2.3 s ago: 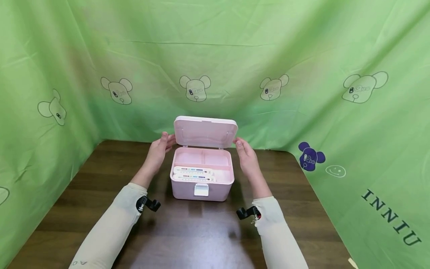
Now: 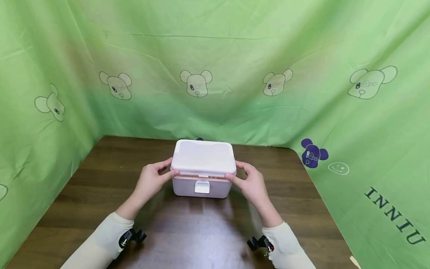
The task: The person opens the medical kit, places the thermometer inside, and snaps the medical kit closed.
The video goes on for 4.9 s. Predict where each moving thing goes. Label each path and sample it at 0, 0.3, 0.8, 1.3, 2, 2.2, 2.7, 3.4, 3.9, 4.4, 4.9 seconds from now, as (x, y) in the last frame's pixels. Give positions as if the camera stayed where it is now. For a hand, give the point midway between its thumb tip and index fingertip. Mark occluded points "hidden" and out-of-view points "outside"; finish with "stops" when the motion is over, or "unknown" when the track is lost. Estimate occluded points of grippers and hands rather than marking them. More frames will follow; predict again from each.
pink plastic medical kit box: (203, 169) (203, 169) (203, 166) (205, 160) stops
right hand: (241, 168) (241, 170) (241, 168) (242, 162) (242, 161) (243, 162) (243, 163) (224, 172) (215, 174) stops

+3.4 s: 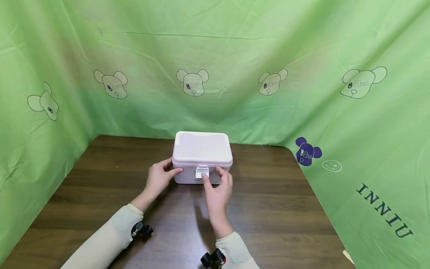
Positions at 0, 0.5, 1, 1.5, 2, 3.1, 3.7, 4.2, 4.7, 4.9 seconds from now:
right hand: (221, 170) (212, 173) (212, 173) (213, 175) (215, 169) stops

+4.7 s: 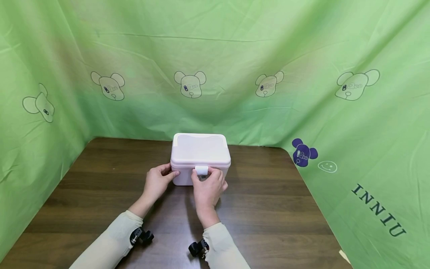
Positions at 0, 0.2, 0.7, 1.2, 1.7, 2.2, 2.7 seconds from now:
right hand: (212, 170) (212, 170) (213, 170) (213, 170) (215, 170) (220, 169) (224, 172)

